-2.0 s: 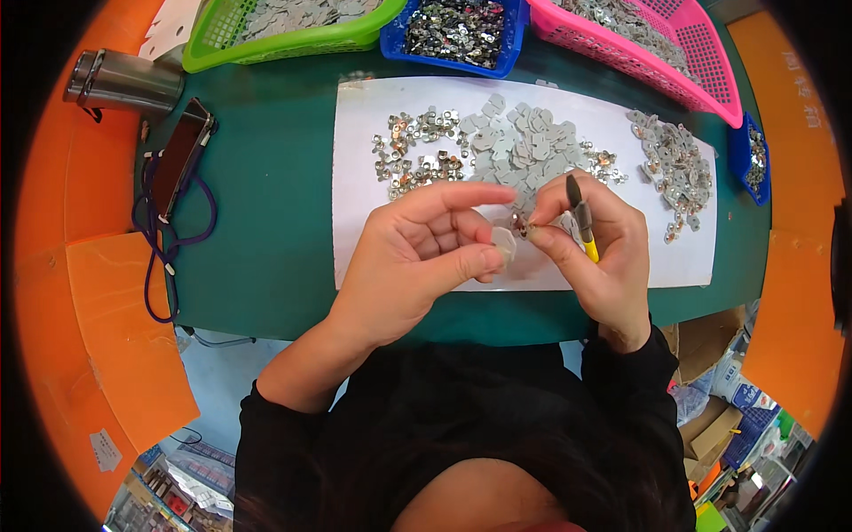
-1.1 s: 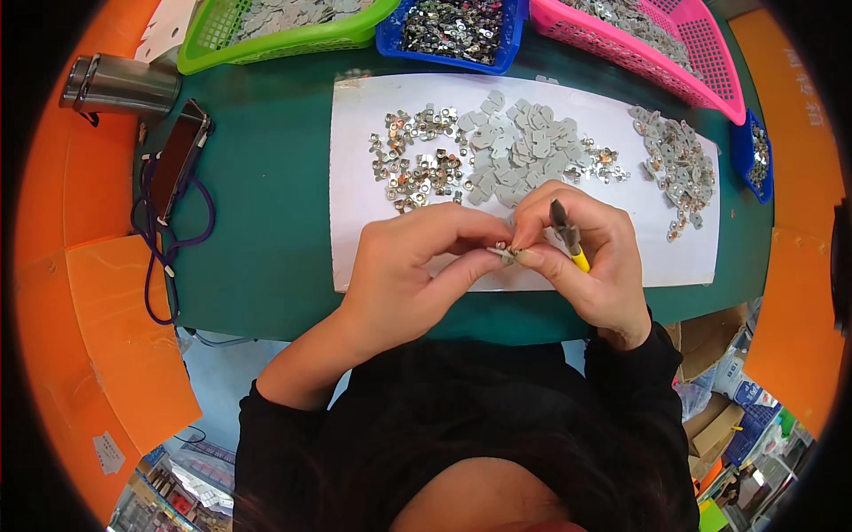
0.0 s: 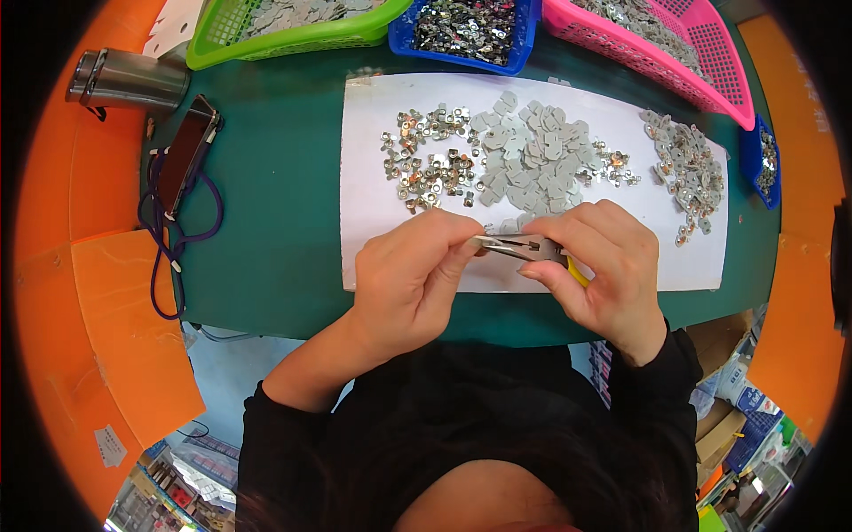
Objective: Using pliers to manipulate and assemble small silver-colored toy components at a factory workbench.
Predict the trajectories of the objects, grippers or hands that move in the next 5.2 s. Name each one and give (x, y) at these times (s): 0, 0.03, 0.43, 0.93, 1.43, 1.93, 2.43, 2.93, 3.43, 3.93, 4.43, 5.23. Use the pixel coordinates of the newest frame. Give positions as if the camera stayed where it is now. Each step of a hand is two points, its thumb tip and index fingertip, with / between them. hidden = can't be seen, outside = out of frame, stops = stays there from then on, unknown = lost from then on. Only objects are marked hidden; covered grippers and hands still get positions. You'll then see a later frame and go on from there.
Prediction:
yellow-handled needle-nose pliers: (543, 249) (542, 249) (535, 275) (527, 284) (542, 265) (552, 262) (546, 272) (524, 321) (455, 269) (481, 224) (496, 215) (513, 226)
small flat gray plate: (485, 239) (483, 240) (484, 247) (475, 264) (468, 242) (484, 263) (489, 270) (420, 238) (354, 208) (371, 207) (375, 218) (379, 225)
small silver metal contact: (481, 246) (479, 246) (477, 247) (475, 247) (472, 248) (480, 269) (438, 243) (395, 219) (356, 196) (374, 192) (377, 204) (380, 210)
left hand: (472, 235)/(474, 232) (474, 237)/(476, 235) (472, 241)/(470, 235) (463, 252)/(464, 254) (453, 235)/(451, 241) (468, 251)/(464, 263) (471, 267)/(470, 275) (465, 336)/(458, 328) (329, 197)/(350, 214) (340, 194)/(369, 211) (346, 209)/(371, 224) (350, 216)/(373, 230)
right hand: (531, 268)/(541, 230) (531, 268)/(540, 231) (545, 270)/(530, 305) (534, 269)/(539, 331) (539, 280)/(546, 272) (560, 278)/(581, 258) (547, 287)/(580, 279) (535, 337)/(562, 309) (484, 263)/(455, 233) (505, 224)/(480, 197) (518, 224)/(500, 199) (524, 229)/(510, 205)

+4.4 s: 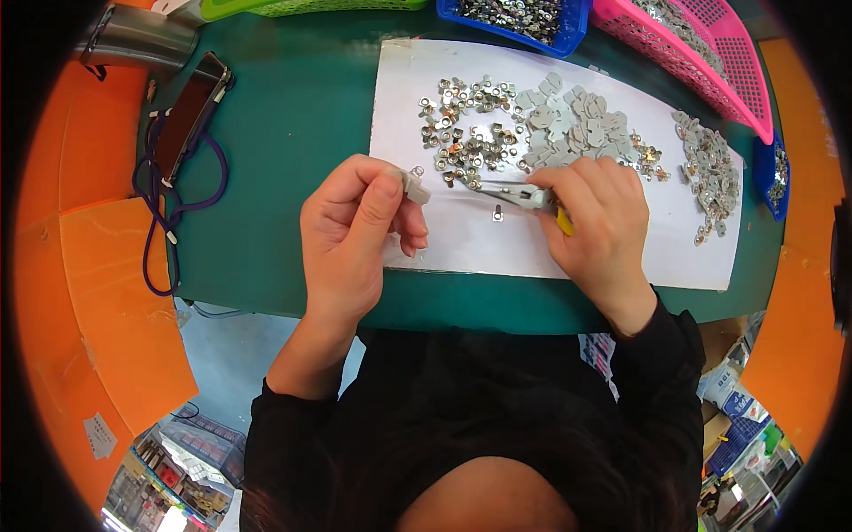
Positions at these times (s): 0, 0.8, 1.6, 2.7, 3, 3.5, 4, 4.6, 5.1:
yellow-handled needle-nose pliers: (531, 197) (548, 210) (589, 277) (579, 295) (582, 238) (575, 237) (569, 236) (554, 265) (571, 253)
small flat gray plate: (414, 188) (419, 195) (521, 221) (523, 248) (507, 247) (500, 244) (477, 212) (492, 240) (501, 234)
small silver metal contact: (418, 172) (422, 178) (519, 196) hidden hidden hidden hidden hidden hidden
small silver metal contact: (498, 213) (498, 213) (541, 228) (532, 241) (516, 238) (510, 238) (492, 217) (502, 246) (513, 245)
left hand: (383, 174)/(408, 194) (388, 182)/(410, 201) (498, 189)/(513, 230) (514, 242)/(527, 215) (504, 245)/(518, 217) (490, 237)/(502, 212) (475, 222)/(487, 210) (486, 234)/(493, 239) (490, 229)/(492, 236)
right hand: (550, 208)/(539, 181) (557, 213)/(548, 188) (549, 241)/(548, 221) (544, 247)/(552, 225) (600, 236)/(580, 186) (587, 241)/(571, 190) (556, 258)/(559, 240) (557, 265)/(565, 305) (577, 262)/(578, 265)

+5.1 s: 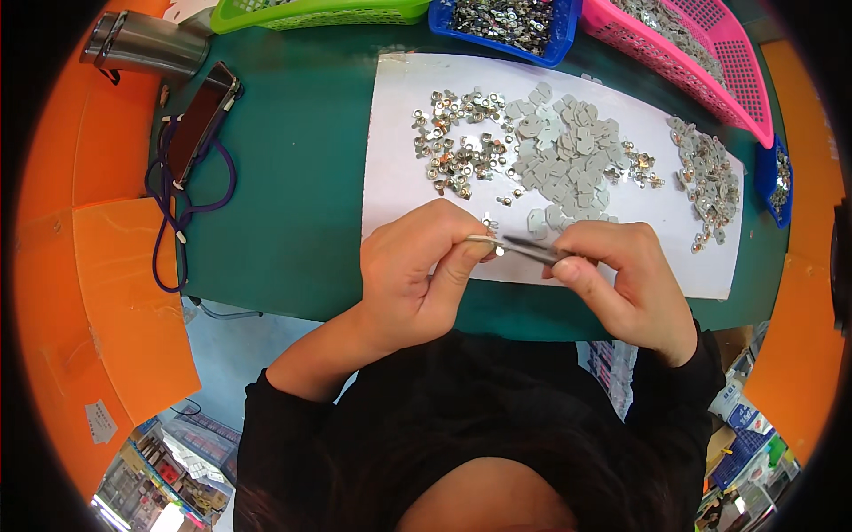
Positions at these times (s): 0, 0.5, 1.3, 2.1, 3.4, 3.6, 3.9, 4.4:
yellow-handled needle-nose pliers: (556, 258) (550, 258) (547, 265) (535, 239) (688, 208) (636, 189) (629, 179) (531, 250)
small flat gray plate: (485, 239) (484, 236) (485, 238) (481, 210) hidden hidden hidden hidden
small silver metal contact: (499, 250) (499, 243) (503, 246) (495, 217) hidden hidden hidden hidden
left hand: (473, 234)/(477, 241) (478, 233)/(478, 241) (485, 236)/(486, 240) (476, 212)/(487, 223) (488, 189)/(495, 195) (475, 169)/(513, 184) (455, 188)/(463, 206) (491, 222)/(493, 200)
right hand: (561, 267)/(565, 271) (553, 271)/(567, 270) (548, 274)/(561, 280) (540, 248)/(559, 254) (681, 208)/(689, 203) (620, 196)/(635, 176) (618, 184)/(630, 168) (557, 249)/(548, 225)

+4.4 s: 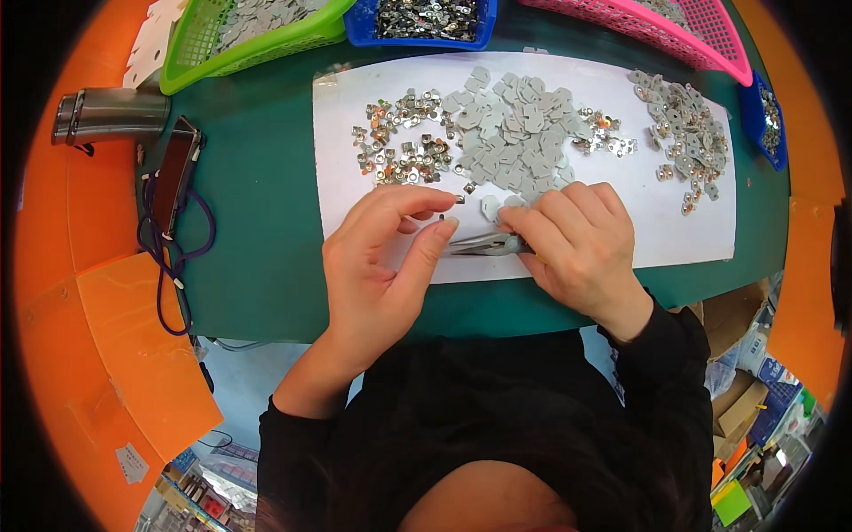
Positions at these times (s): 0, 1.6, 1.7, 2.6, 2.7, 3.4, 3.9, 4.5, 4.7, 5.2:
yellow-handled needle-nose pliers: (503, 243) (635, 156) (625, 157) (568, 183) (550, 183) (548, 270) (553, 263) (539, 269) (552, 228) (529, 229)
small flat gray plate: (491, 209) (456, 183) (450, 185) (513, 228) (513, 239) (499, 249) (486, 241) (488, 252) (473, 235) (471, 222)
small silver metal contact: hidden hidden hidden (521, 209) (506, 221) (503, 241) (492, 235) (494, 248) (470, 225) (471, 212)
left hand: (447, 225)/(443, 202) (463, 190)/(457, 173) (456, 192)/(449, 176) (509, 235)/(504, 220) (494, 241)/(490, 235) (484, 248)/(484, 243) (484, 250)/(486, 220) (463, 250)/(473, 217) (459, 242)/(463, 215) (447, 227)/(456, 205)
right hand: (533, 237)/(514, 215) (597, 162)/(605, 153) (593, 170)/(603, 157) (544, 194)/(551, 187) (524, 210)/(533, 203) (535, 256)/(529, 234) (521, 257)/(512, 229) (509, 260)/(510, 235) (522, 264)/(538, 211) (519, 248)/(523, 216)

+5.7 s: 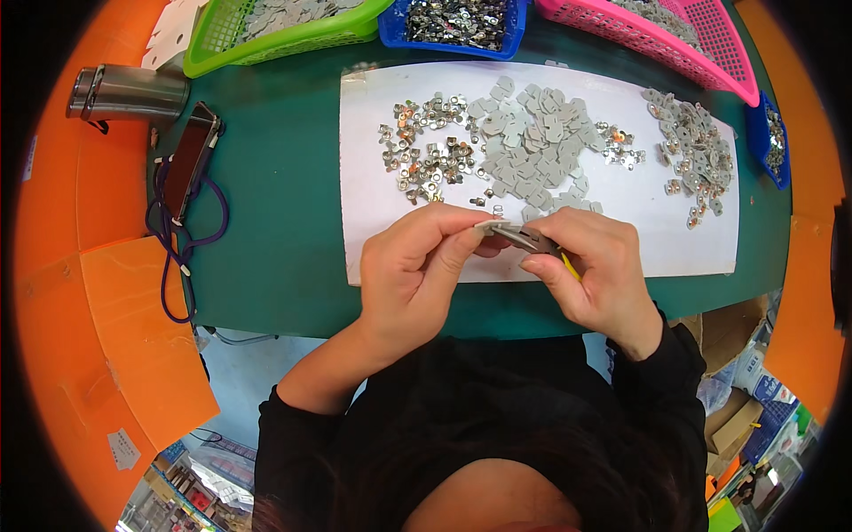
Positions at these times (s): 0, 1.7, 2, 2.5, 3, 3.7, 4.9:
yellow-handled needle-nose pliers: (541, 243) (549, 248) (550, 259) (545, 263) (528, 289) (512, 276) (560, 267)
small flat gray plate: (489, 226) (475, 241) (484, 254) (484, 253) (448, 248) (401, 241) (505, 251)
small silver metal contact: (498, 213) hidden hidden hidden hidden (402, 226) (507, 235)
small silver metal contact: (477, 201) (477, 201) (477, 201) (477, 201) (477, 201) (486, 226) hidden
left hand: (478, 232)/(489, 221) (465, 237)/(456, 240) (468, 247)/(463, 249) (470, 251)/(467, 256) (464, 299)/(455, 295) (391, 242)/(394, 236) (483, 246)/(495, 256)
right hand: (521, 264)/(531, 241) (550, 268)/(565, 247) (544, 269)/(572, 258) (546, 275)/(562, 280) (532, 304)/(549, 279) (534, 279)/(499, 238) (535, 253)/(537, 241)

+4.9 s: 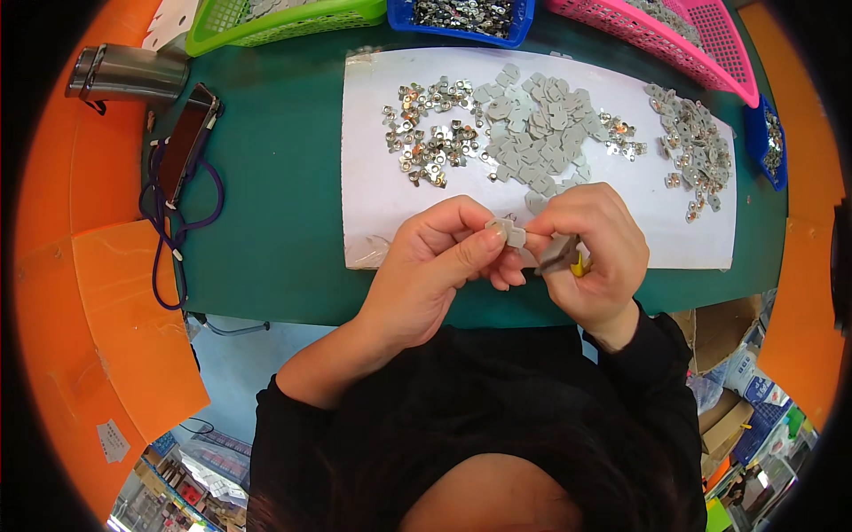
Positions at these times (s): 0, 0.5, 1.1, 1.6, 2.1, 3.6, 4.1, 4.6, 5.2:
yellow-handled needle-nose pliers: (563, 253) (567, 284) (603, 283) (594, 228) (549, 229) (529, 265) (531, 265) (528, 263) (532, 238)
small flat gray plate: (510, 234) (513, 240) (550, 246) (502, 212) (481, 226) (478, 230) (481, 239) (468, 234) (472, 213)
small silver metal contact: hidden (531, 240) (556, 237) (514, 218) (493, 222) hidden hidden hidden hidden
left hand: (488, 228)/(499, 239) (490, 230)/(497, 242) (528, 237)/(547, 255) (491, 222)/(508, 205) (470, 229)/(476, 208) (461, 225)/(479, 230) (481, 237)/(484, 234) (473, 233)/(469, 235) (477, 212)/(477, 228)
right hand: (537, 239)/(541, 225) (533, 240)/(549, 233) (538, 240)/(569, 232) (533, 234)/(541, 209) (523, 249)/(541, 189) (547, 253)/(530, 321) (544, 258)/(533, 317) (527, 278)/(527, 300) (536, 249)/(534, 246)

